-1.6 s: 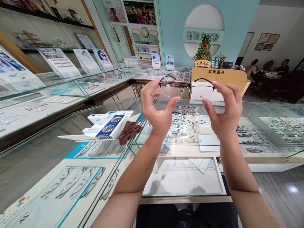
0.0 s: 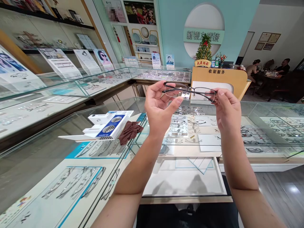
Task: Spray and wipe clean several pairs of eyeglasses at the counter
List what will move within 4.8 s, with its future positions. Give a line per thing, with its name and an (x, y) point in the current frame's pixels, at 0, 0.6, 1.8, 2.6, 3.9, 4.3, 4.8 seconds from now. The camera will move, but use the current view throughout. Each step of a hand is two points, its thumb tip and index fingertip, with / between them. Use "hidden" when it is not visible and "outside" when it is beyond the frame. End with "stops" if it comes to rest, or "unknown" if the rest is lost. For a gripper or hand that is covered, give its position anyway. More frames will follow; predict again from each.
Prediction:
black half-rim eyeglasses: (190, 92) (200, 107) (195, 112) (195, 118) stops
left hand: (181, 97)/(165, 78) (187, 98)/(190, 104) (172, 130)/(170, 132) (172, 131)/(170, 133) (182, 129)/(180, 134) (183, 133)/(178, 138) (181, 132)/(178, 136)
right hand: (218, 90)/(208, 89) (191, 113)/(189, 100) (199, 115)/(198, 116) (198, 117)/(196, 119) (185, 132)/(177, 126) (184, 141)/(177, 133) (184, 144)/(177, 134)

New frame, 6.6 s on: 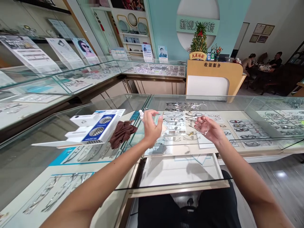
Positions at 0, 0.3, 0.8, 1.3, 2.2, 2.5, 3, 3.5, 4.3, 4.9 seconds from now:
thin silver-framed eyeglasses: (201, 125) (207, 112) (203, 114) (192, 125) (185, 130) (187, 131) (189, 129) (191, 125) (192, 123) (191, 128)
small white spray bottle: (142, 115) (141, 114) (147, 112) (162, 122) (173, 130) (177, 136) (177, 136) (147, 113) (149, 117) (149, 117)
beige cleaning cloth: (162, 131) (162, 131) (162, 131) (162, 131) (162, 131) (162, 131) (162, 131) (162, 131) (154, 140) (154, 141)
left hand: (160, 116)/(157, 114) (150, 115)/(138, 110) (153, 113)/(149, 114) (154, 107)/(161, 129) (176, 121)/(173, 136) (185, 132)/(172, 138) (184, 131)/(174, 139) (151, 115)/(149, 114) (164, 126)/(160, 128) (163, 129)/(160, 131)
right hand: (204, 118)/(203, 120) (210, 114)/(209, 116) (204, 115)/(204, 118) (193, 122)/(195, 125) (187, 129)/(188, 131) (189, 128)/(190, 130) (191, 125)/(192, 128) (193, 123)/(194, 126) (194, 123)/(196, 125) (194, 127)/(195, 130)

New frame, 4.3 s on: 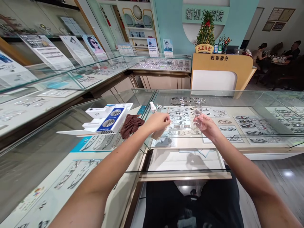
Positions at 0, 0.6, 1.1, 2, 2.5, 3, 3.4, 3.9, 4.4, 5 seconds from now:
thin silver-framed eyeglasses: (197, 117) (196, 122) (197, 121) (197, 121) (195, 123) (198, 122) (199, 122) (196, 119) (197, 112) (212, 69)
beige cleaning cloth: (161, 130) (161, 130) (169, 119) (190, 136) (188, 140) (193, 131) (193, 131) (193, 138) (197, 130) (220, 95)
left hand: (169, 120)/(166, 121) (168, 123)/(165, 125) (169, 109)/(166, 110) (190, 128)/(187, 126) (193, 132)/(185, 131) (191, 128)/(183, 132) (194, 133)/(193, 133) (198, 132)/(188, 128) (201, 121)/(198, 122) (217, 79)/(208, 87)
right hand: (199, 117)/(201, 120) (199, 121)/(200, 124) (201, 120)/(202, 123) (202, 122)/(201, 124) (198, 124)/(198, 127) (199, 119)/(200, 122) (197, 121)/(198, 123) (196, 125)/(195, 126) (200, 112)/(199, 115) (214, 69)/(212, 83)

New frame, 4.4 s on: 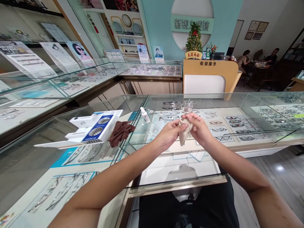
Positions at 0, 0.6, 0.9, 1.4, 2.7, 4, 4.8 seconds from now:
thin silver-framed eyeglasses: (186, 114) (193, 75) (191, 80) (193, 85) (184, 105) (185, 109) (182, 111)
beige cleaning cloth: (184, 131) (190, 101) (188, 107) (189, 111) (174, 103) (177, 103) (176, 107)
left hand: (189, 123)/(188, 124) (196, 84)/(193, 91) (196, 92)/(191, 103) (193, 92)/(190, 103) (168, 77)/(179, 90) (182, 88)/(180, 97) (178, 86)/(174, 103)
right hand: (188, 114)/(188, 117) (194, 75)/(195, 88) (194, 82)/(192, 91) (191, 88)/(194, 96) (183, 102)/(184, 106) (180, 107)/(181, 108) (179, 110)/(179, 114)

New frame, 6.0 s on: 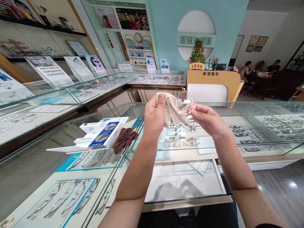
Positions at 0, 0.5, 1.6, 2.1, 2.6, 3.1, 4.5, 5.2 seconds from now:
thin silver-framed eyeglasses: (186, 109) (189, 110) (189, 103) (188, 96) (189, 96) (187, 96) (186, 95) (184, 95)
beige cleaning cloth: (175, 111) (174, 115) (163, 109) (162, 108) (166, 109) (166, 107) stops
left hand: (166, 90)/(168, 103) (193, 119)/(183, 98) (182, 108)/(172, 97) (181, 108)/(170, 90) (184, 107)/(174, 90) (183, 103)/(171, 91) (181, 103)/(170, 89) (178, 103)/(168, 88)
right hand: (188, 112)/(191, 114) (196, 110)/(199, 115) (196, 111)/(200, 97) (196, 108)/(201, 89) (196, 104)/(202, 87) (195, 103)/(199, 91) (195, 103)/(199, 91) (193, 105)/(198, 89)

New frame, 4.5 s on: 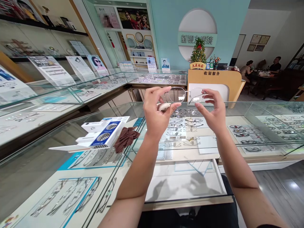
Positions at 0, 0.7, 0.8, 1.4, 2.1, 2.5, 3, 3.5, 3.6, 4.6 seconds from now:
thin silver-framed eyeglasses: (187, 95) (185, 95) (185, 95) (187, 94) (185, 95) (187, 96) (189, 96) (194, 111) (193, 113) (190, 111)
beige cleaning cloth: (164, 106) (165, 106) (165, 106) (169, 108) (163, 106) (165, 108) (168, 112) (173, 125) (173, 126) (160, 126)
left hand: (182, 103)/(171, 89) (179, 103)/(169, 87) (180, 103)/(169, 87) (182, 102)/(171, 88) (179, 104)/(166, 87) (181, 104)/(170, 87) (182, 103)/(172, 88) (185, 113)/(190, 107) (186, 116)/(191, 111) (164, 111)/(165, 120)
right hand: (196, 103)/(200, 91) (194, 104)/(199, 89) (194, 104)/(200, 88) (196, 102)/(202, 85) (207, 99)/(201, 89) (210, 96)/(202, 90) (212, 96)/(202, 91) (191, 117)/(185, 103) (190, 119)/(185, 107) (194, 112)/(194, 113)

